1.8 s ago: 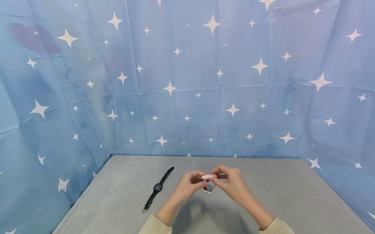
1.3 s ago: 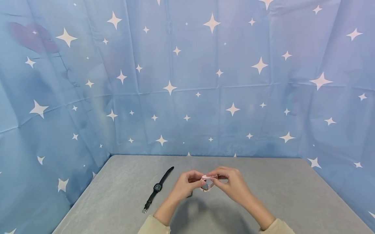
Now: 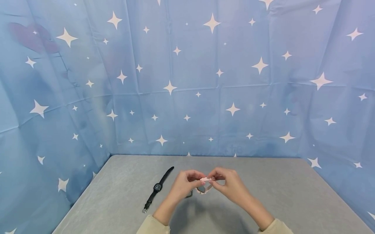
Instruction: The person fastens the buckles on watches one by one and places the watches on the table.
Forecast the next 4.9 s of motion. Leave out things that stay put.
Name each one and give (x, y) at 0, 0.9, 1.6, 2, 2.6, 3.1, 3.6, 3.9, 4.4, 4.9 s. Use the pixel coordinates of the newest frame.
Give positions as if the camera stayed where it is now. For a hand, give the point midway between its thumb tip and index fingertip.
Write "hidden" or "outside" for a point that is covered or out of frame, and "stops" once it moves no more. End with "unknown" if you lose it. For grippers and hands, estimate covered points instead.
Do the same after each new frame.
pink wristwatch: (204, 187) (204, 189) (204, 187) (204, 185) (204, 183) (205, 182) (206, 179) (206, 179) (205, 182) (204, 186)
right hand: (213, 181) (211, 181) (214, 179) (213, 179) (212, 181) (213, 178) (215, 174) (214, 174) (212, 176) (210, 181)

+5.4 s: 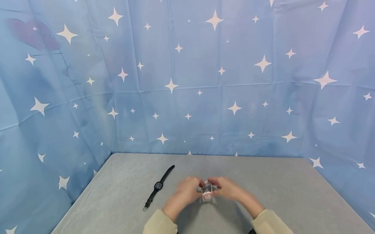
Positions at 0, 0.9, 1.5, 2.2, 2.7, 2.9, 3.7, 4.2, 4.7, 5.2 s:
black wristwatch: (158, 186) (158, 186) (158, 186) (158, 186) (158, 186) (158, 186) (159, 186) (161, 185) (165, 182) (171, 179)
left hand: (208, 192) (207, 191) (204, 189) (197, 181) (186, 178) (179, 179) (156, 194) (160, 194) (167, 187) (173, 183)

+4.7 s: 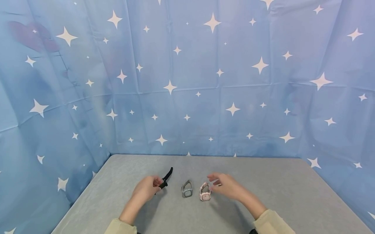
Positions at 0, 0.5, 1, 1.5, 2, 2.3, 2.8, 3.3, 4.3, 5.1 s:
black wristwatch: (164, 183) (170, 180) (177, 179) (186, 179) (195, 179) (200, 182) (204, 184) (206, 186) (207, 181) (209, 180)
left hand: (166, 188) (172, 183) (179, 183) (188, 182) (197, 181) (201, 184) (205, 187) (206, 191) (200, 186) (190, 171)
right hand: (212, 183) (210, 183) (208, 184) (202, 182) (204, 173) (205, 172) (204, 178) (204, 175) (219, 166) (221, 166)

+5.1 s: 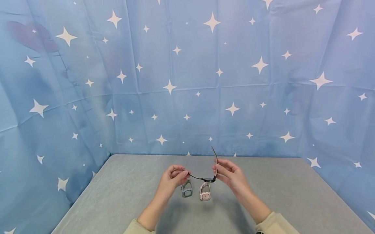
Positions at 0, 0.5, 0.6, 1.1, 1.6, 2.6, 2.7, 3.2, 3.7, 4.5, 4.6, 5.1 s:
black wristwatch: (209, 180) (206, 183) (206, 183) (205, 183) (206, 184) (205, 186) (205, 186) (196, 187) (195, 186) (196, 188) stops
left hand: (190, 171) (191, 169) (191, 168) (191, 169) (195, 170) (198, 172) (198, 172) (202, 176) (209, 184) (207, 189) stops
right hand: (221, 165) (214, 170) (212, 171) (210, 174) (210, 175) (208, 178) (208, 178) (208, 176) (208, 182) (214, 178) (214, 178) (209, 187)

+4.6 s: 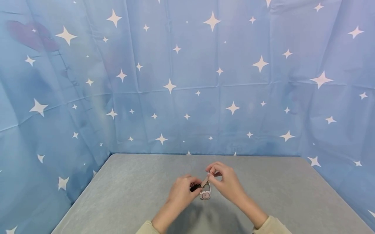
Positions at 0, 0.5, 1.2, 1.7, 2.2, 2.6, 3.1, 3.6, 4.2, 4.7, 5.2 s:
black wristwatch: (196, 187) (197, 188) (196, 194) (195, 195) (195, 195) (196, 193) (196, 193) (198, 192) (198, 191) (196, 186) (196, 183)
right hand: (215, 177) (209, 185) (212, 181) (212, 181) (208, 181) (207, 182) (207, 184) (210, 180) (211, 175) (209, 178) (209, 180)

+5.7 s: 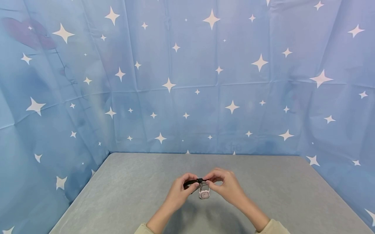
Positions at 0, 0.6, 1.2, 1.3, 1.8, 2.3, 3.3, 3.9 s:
right hand: (210, 181) (210, 182) (205, 183) (205, 184) (206, 184) (204, 186) (204, 179) (206, 180)

